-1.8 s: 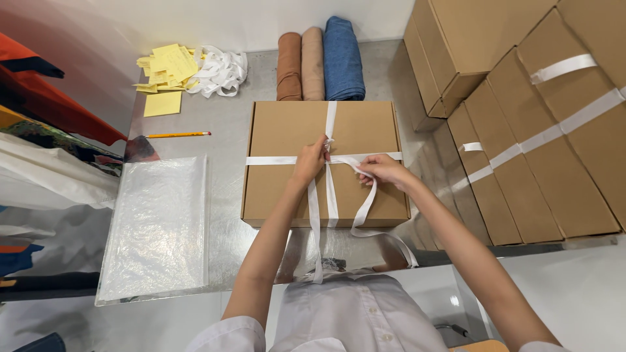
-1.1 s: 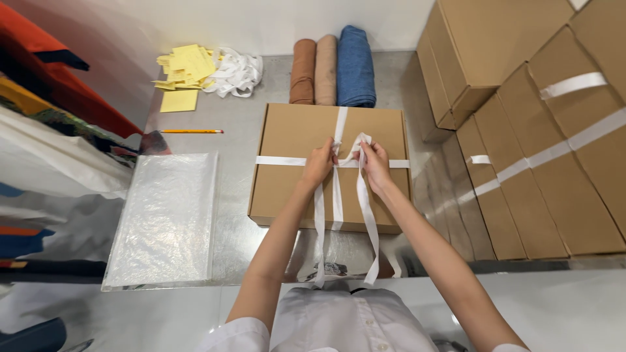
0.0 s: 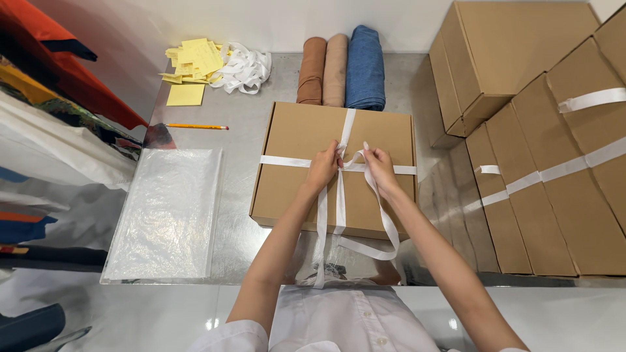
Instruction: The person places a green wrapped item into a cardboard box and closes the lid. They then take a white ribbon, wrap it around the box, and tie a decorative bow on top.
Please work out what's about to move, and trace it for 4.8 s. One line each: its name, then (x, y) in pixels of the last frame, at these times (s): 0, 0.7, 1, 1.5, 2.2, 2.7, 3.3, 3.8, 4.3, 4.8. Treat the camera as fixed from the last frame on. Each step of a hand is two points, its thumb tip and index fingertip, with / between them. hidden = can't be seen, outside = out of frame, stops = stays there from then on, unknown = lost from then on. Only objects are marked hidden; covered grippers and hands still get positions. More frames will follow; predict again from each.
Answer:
left hand: (338, 153)/(340, 153) (338, 150)/(339, 151) (338, 143)/(342, 143) (347, 148)/(334, 137) (345, 151)/(342, 141) (348, 149)/(348, 147) (347, 149)/(346, 146) (350, 148)/(351, 153) (346, 146)/(343, 143) (337, 146)/(331, 138)
right hand: (364, 148)/(362, 151) (354, 142)/(356, 136) (350, 148)/(350, 138) (347, 153)/(340, 141) (348, 138)/(344, 139) (348, 137)/(344, 137) (347, 138)/(348, 136) (346, 138)/(346, 136) (350, 136)/(348, 136) (343, 147)/(337, 146)

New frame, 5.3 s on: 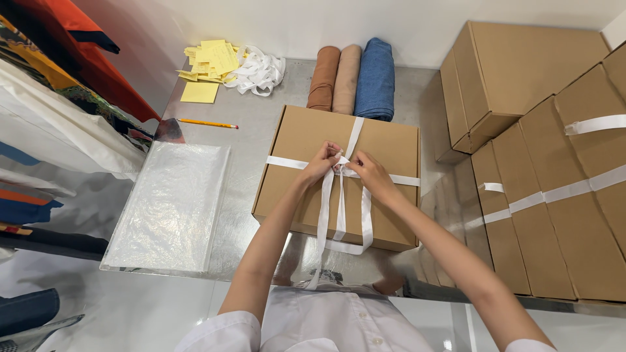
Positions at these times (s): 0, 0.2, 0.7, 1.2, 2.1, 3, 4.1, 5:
left hand: (340, 154)/(339, 148) (341, 153)/(340, 148) (339, 144)/(342, 147) (346, 153)/(347, 155) (343, 151)/(345, 154) (309, 155)/(304, 158) (324, 162)/(318, 169) (332, 191)/(329, 189)
right hand: (356, 166)/(348, 169) (355, 163)/(352, 166) (354, 162)/(350, 161) (354, 161)/(349, 161) (357, 161)/(349, 160) (380, 171)/(371, 172) (376, 158)/(381, 140) (361, 191)/(367, 181)

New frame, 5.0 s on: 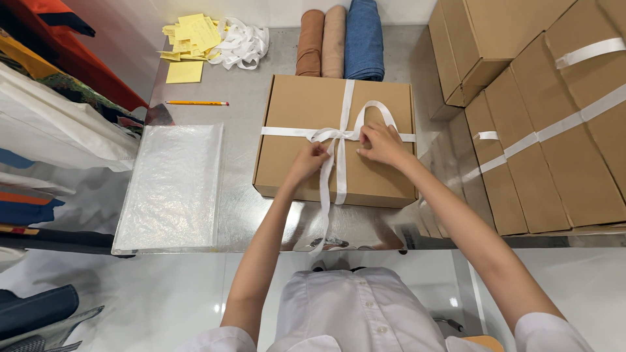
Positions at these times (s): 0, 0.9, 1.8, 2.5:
right hand: (360, 152)/(364, 142) (375, 172)/(385, 167) (351, 165)/(355, 166) (359, 147)/(362, 147)

